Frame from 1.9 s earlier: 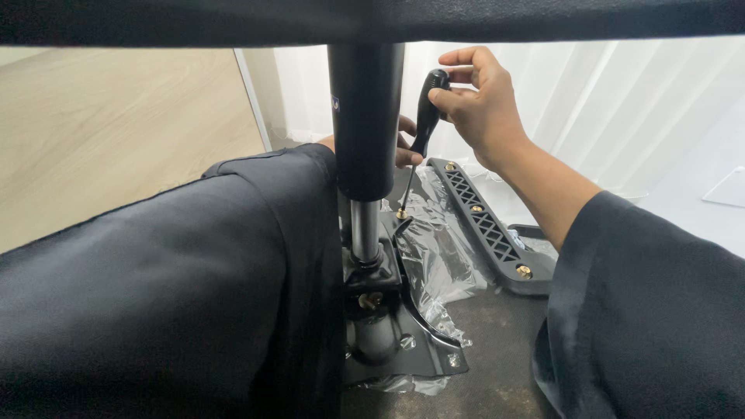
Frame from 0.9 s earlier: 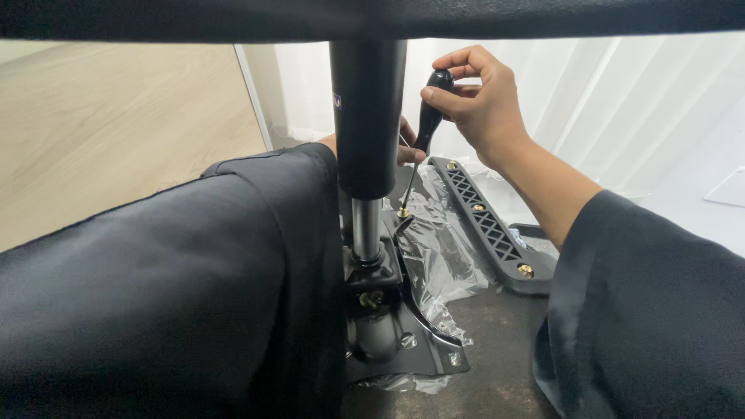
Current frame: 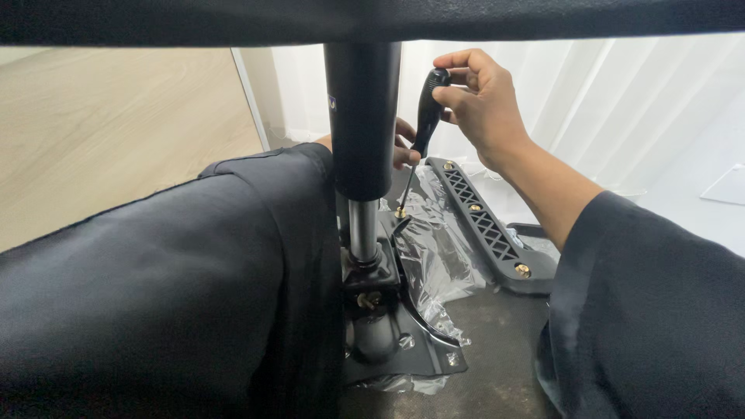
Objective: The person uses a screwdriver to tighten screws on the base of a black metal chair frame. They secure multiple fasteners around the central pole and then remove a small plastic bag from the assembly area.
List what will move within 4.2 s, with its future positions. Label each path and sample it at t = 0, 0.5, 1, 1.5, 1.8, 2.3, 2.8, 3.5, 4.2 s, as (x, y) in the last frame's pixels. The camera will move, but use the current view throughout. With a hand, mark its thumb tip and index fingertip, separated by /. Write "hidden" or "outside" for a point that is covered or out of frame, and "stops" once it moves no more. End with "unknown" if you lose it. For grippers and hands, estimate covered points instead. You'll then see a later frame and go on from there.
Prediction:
right hand: (435, 91)/(434, 64) (431, 89)/(435, 57) (424, 93)/(432, 64) (416, 101)/(430, 68) (429, 92)/(431, 61) (425, 91)/(426, 64) (427, 94)/(434, 60) (427, 91)/(429, 56) (416, 92)/(425, 65)

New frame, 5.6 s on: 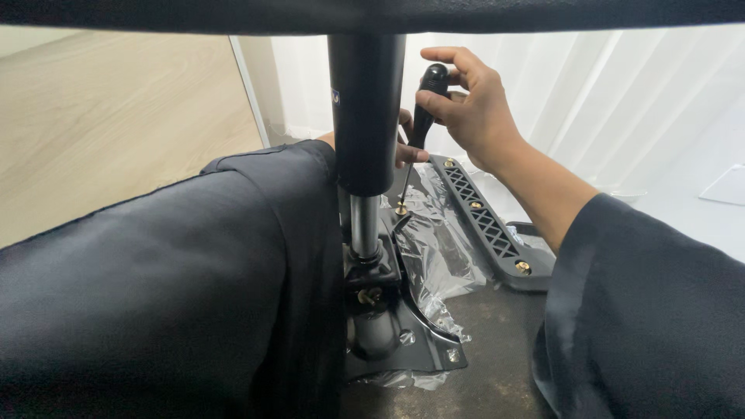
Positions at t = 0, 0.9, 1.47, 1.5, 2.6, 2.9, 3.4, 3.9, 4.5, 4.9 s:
black-handled screwdriver: (421, 126) (427, 129) (452, 133) (454, 134) (412, 180) (408, 188) (409, 178) (412, 185) stops
left hand: (428, 158)/(415, 145) (417, 155)/(418, 141) (410, 151)/(408, 152) (409, 151)/(406, 152) (358, 165)/(365, 176) (354, 171)/(359, 168) (345, 180)/(349, 170) stops
right hand: (420, 100)/(424, 58) (431, 99)/(434, 62) (473, 95)/(490, 66) (476, 97)/(494, 69) (456, 164)/(456, 168) (443, 169)/(440, 176) (415, 211)/(411, 198) (407, 213)/(410, 202) (413, 203)/(406, 197) (402, 215)/(409, 211)

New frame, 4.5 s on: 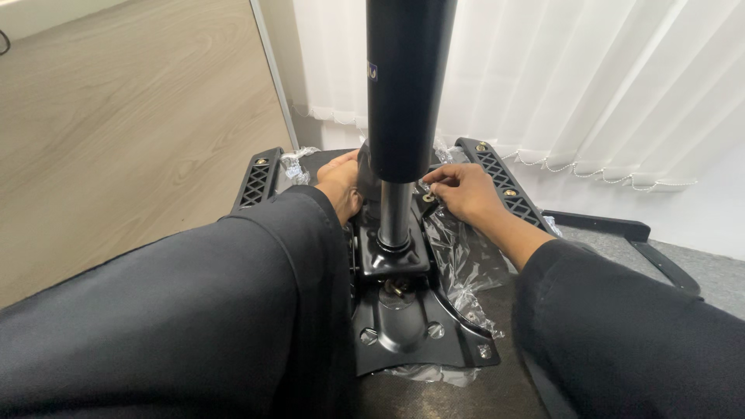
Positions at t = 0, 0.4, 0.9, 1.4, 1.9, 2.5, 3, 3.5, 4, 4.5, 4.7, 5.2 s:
black-handled screwdriver: (432, 169) (431, 172) (434, 170) (434, 167) (428, 175) (342, 165) (312, 190) (314, 218) (338, 243) (337, 238) stops
brass bolt with washer: (428, 194) (424, 196) (429, 192) (433, 188) (443, 181) (433, 209) (417, 235) (408, 257) (411, 269) (393, 283) (379, 296) (376, 296)
left hand: (369, 158)/(369, 149) (365, 159)/(367, 147) (366, 160)/(368, 148) (361, 160)/(365, 143) (352, 149)/(353, 137) (293, 157)/(300, 147) (255, 179)/(230, 155) (290, 207)/(282, 185) (352, 281)/(350, 264) (343, 319)/(357, 286) (348, 303)/(356, 279) (342, 297)/(358, 279)
right hand: (435, 188)/(427, 181) (423, 200)/(429, 195) (427, 194)/(433, 193) (429, 184)/(435, 187) (450, 179)/(441, 174) (438, 199)/(442, 196) (429, 214)/(431, 211) (422, 227)/(424, 223) (422, 235)/(423, 231) (413, 241)/(407, 243) (401, 250)/(397, 252) (400, 250)/(396, 252)

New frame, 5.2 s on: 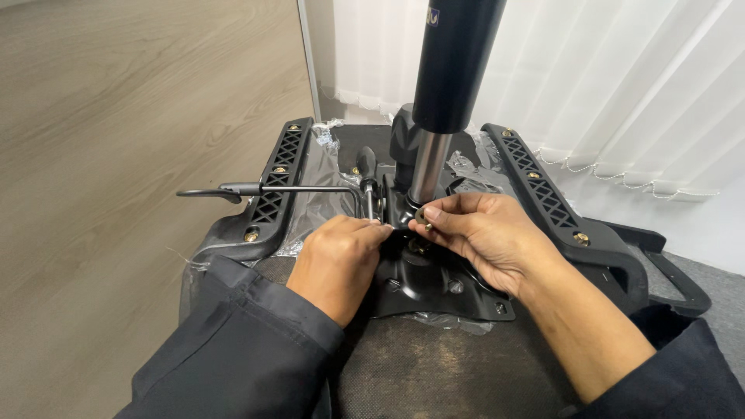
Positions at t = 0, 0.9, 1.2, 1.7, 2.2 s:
black-handled screwdriver: (369, 184) (323, 155) (328, 156) (336, 165) (338, 168)
brass bolt with washer: (424, 218) (420, 219) (418, 217) (402, 223) (368, 226)
left hand: (372, 245)/(389, 228) (277, 169)/(284, 155) (294, 176)/(300, 169) (326, 181)/(320, 183) (343, 181)/(323, 194)
right hand: (431, 208)/(426, 211) (427, 211)/(420, 213) (426, 208)/(418, 211) (408, 213)/(403, 216) (373, 215)/(368, 221)

